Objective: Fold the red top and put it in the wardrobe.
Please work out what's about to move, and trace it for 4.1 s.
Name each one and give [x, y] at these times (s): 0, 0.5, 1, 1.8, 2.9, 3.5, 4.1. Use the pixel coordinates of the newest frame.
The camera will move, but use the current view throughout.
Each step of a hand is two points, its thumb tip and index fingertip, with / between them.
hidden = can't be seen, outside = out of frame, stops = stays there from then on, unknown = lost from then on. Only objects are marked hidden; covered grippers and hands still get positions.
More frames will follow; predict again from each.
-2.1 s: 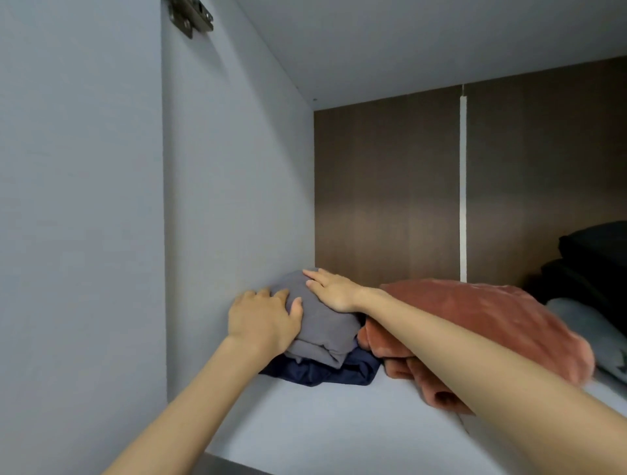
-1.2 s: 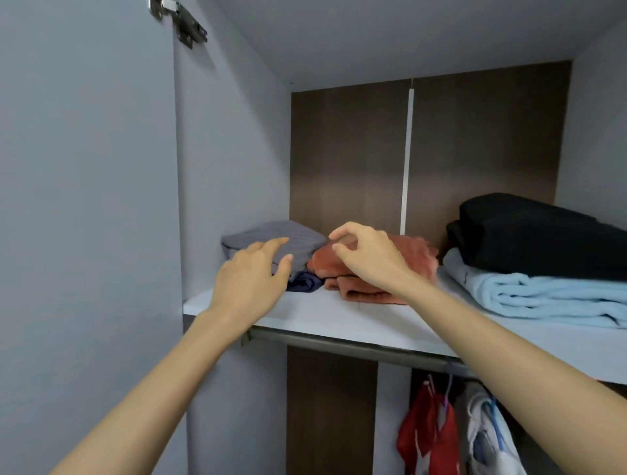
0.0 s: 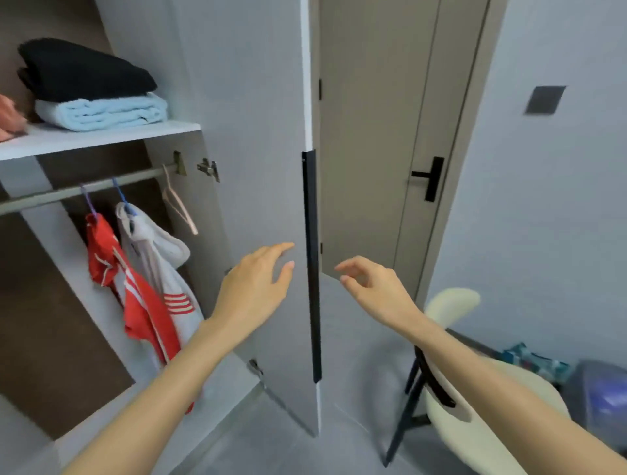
red polo shirt: hidden outside outside outside outside [600, 389] [588, 436]
left hand: [290, 258]/[292, 238] [574, 338]/[570, 322] outside outside outside [612, 344]/[606, 349] [565, 365]/[561, 374]
right hand: [342, 275]/[335, 269] outside outside outside outside outside outside

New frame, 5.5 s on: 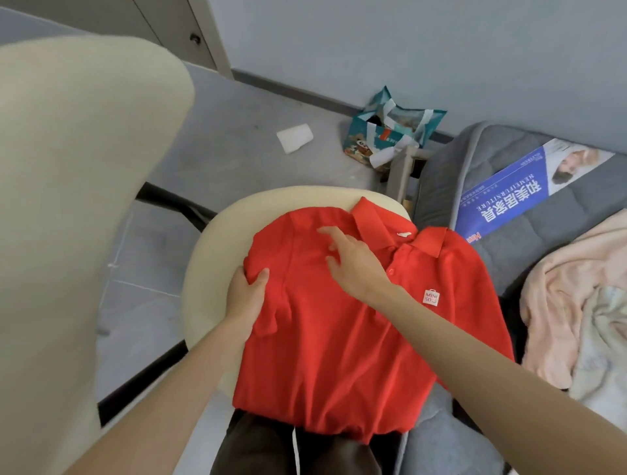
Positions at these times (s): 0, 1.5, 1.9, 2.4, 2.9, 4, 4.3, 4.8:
red polo shirt: [348, 328] [338, 333] [348, 331] [360, 337] [367, 326] [360, 336] [349, 334] [350, 328]
left hand: [267, 267]/[262, 267] [288, 322]/[290, 308] [287, 277]/[305, 260] [365, 291]/[372, 259] [419, 339]/[440, 304] [376, 284]/[391, 267] [381, 302]/[371, 285] [377, 307]/[373, 290]
right hand: [332, 256]/[319, 228] [334, 250]/[315, 254] [333, 285]/[342, 270] [473, 332]/[486, 317] [544, 375]/[551, 387] [465, 304]/[454, 292] [408, 375]/[419, 334] [430, 369]/[436, 348]

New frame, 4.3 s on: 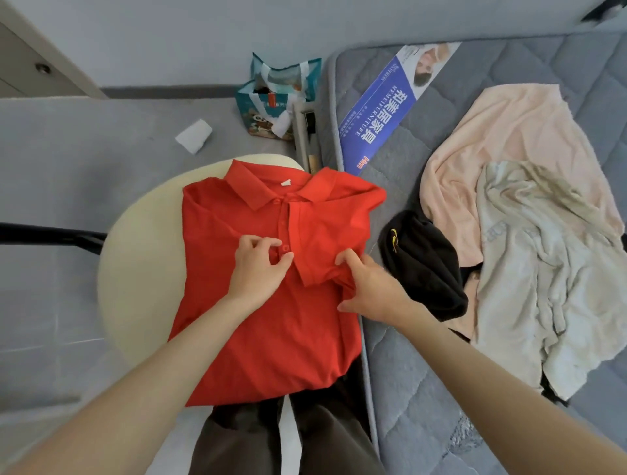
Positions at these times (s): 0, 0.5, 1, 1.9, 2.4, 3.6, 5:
red polo shirt: [279, 294] [281, 289] [272, 287] [270, 279] [270, 285] [254, 304] outside
left hand: [291, 251]/[281, 241] [290, 258]/[283, 244] [211, 229]/[222, 216] [229, 233]/[216, 167] [220, 212]/[198, 212] [211, 234]/[221, 216] outside
right hand: [339, 308]/[339, 268] [362, 295]/[363, 276] [271, 254]/[269, 241] [333, 221]/[338, 168] [346, 202]/[350, 195] [321, 234]/[311, 222] [307, 81]/[343, 23]

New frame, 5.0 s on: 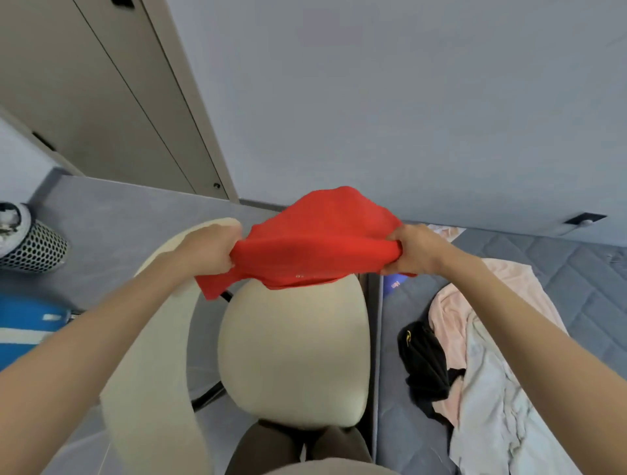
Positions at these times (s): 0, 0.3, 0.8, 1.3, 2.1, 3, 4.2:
red polo shirt: [315, 245] [313, 324] [312, 317] [314, 312] [313, 316] [322, 337] [322, 298]
left hand: [229, 259]/[232, 248] [225, 322]/[231, 303] [248, 285]/[259, 283] [249, 324]/[275, 299] [305, 317]/[304, 295] [304, 339]/[286, 334] [298, 305]/[297, 286]
right hand: [380, 272]/[392, 259] [388, 323]/[392, 301] [371, 283]/[367, 274] [375, 334]/[361, 319] [334, 330]/[340, 306] [351, 318]/[342, 312] [348, 323]/[344, 305]

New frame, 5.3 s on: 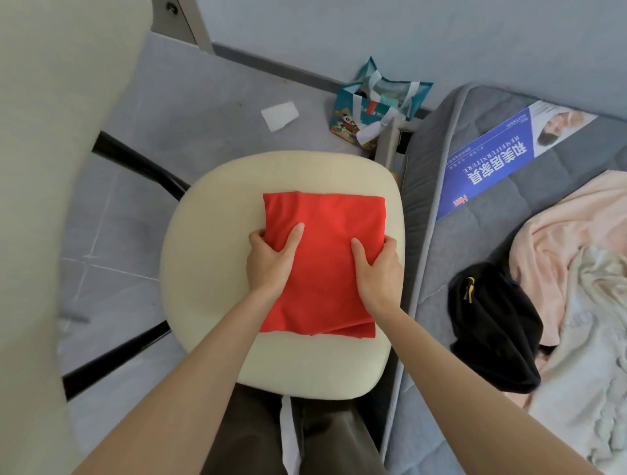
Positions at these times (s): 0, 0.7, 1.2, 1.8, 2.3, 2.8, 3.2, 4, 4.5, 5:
red polo shirt: [323, 264] [279, 256] hidden hidden hidden hidden hidden hidden hidden hidden
left hand: [299, 223]/[270, 231] [119, 181]/[116, 196] unknown
right hand: [357, 237]/[375, 237] [379, 150]/[382, 156] unknown

